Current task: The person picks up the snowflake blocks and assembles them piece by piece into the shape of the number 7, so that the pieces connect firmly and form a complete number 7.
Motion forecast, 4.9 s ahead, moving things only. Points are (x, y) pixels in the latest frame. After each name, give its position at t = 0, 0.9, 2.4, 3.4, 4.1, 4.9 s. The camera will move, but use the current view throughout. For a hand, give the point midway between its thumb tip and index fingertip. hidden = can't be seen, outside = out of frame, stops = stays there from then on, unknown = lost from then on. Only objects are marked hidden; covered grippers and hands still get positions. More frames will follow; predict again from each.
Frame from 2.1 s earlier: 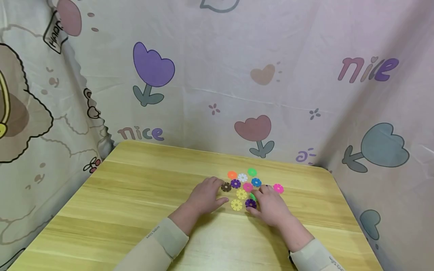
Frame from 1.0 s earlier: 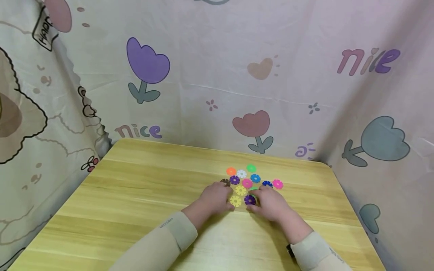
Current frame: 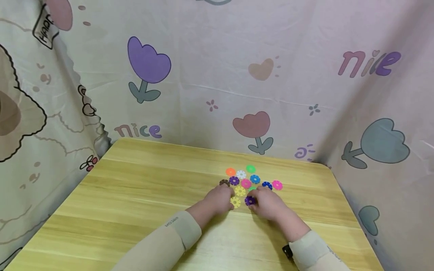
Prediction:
left hand: (230, 204) (229, 204) (224, 197) stops

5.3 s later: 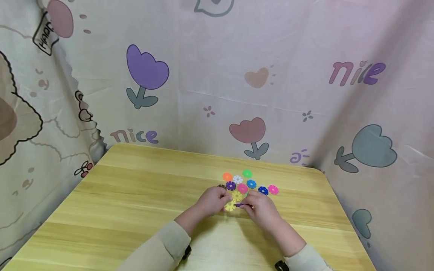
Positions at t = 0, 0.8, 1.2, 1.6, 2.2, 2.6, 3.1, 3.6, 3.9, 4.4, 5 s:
left hand: (224, 203) (224, 204) (226, 204) (232, 202) (233, 208) (229, 204) stops
right hand: (237, 208) (236, 209) (237, 209) (236, 209) (235, 211) (245, 208) (253, 203) (259, 203) stops

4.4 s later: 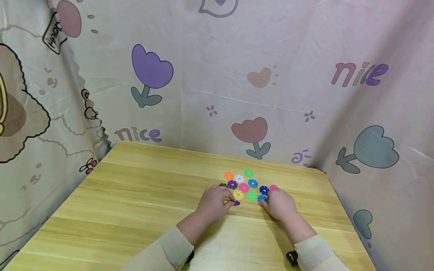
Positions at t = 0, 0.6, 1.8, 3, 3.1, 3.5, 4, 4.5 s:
light blue snowflake block: (262, 199) (263, 199) (255, 195) (245, 201) stops
right hand: (261, 206) (261, 204) (255, 199) (246, 203) (246, 202) (247, 201) (246, 199) (244, 199)

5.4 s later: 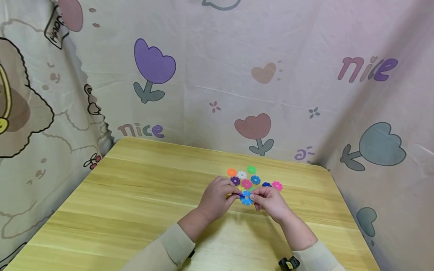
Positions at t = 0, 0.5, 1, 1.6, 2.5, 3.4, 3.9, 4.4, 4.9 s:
right hand: (247, 199) (252, 195) (266, 186) (277, 180) (277, 186) (276, 188) (276, 189) (274, 192) (269, 193)

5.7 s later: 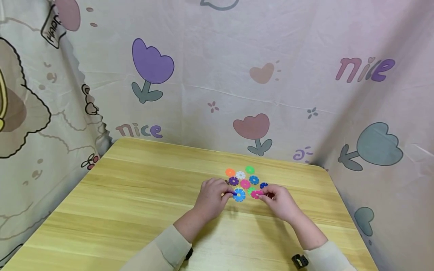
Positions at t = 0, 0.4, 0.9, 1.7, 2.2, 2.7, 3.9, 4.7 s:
pink snowflake block: (257, 194) (253, 196) (250, 197) (249, 196) (247, 196) (244, 196) (237, 200) (237, 200)
right hand: (256, 198) (252, 201) (249, 202) (247, 201) (245, 200) (242, 200) (261, 190) (264, 185)

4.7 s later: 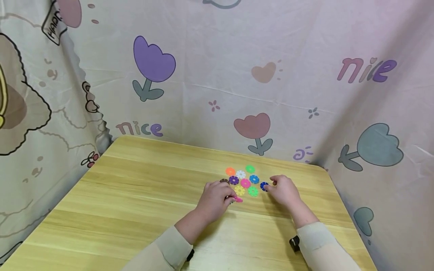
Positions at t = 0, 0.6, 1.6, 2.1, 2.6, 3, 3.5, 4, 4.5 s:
dark blue snowflake block: (264, 186) (265, 185) (265, 185) (265, 186) (264, 187) (263, 187) (258, 189) (252, 197) (247, 199)
right hand: (265, 184) (263, 185) (264, 188) (263, 187) (264, 187) (262, 188) (258, 190) (251, 197) (246, 200)

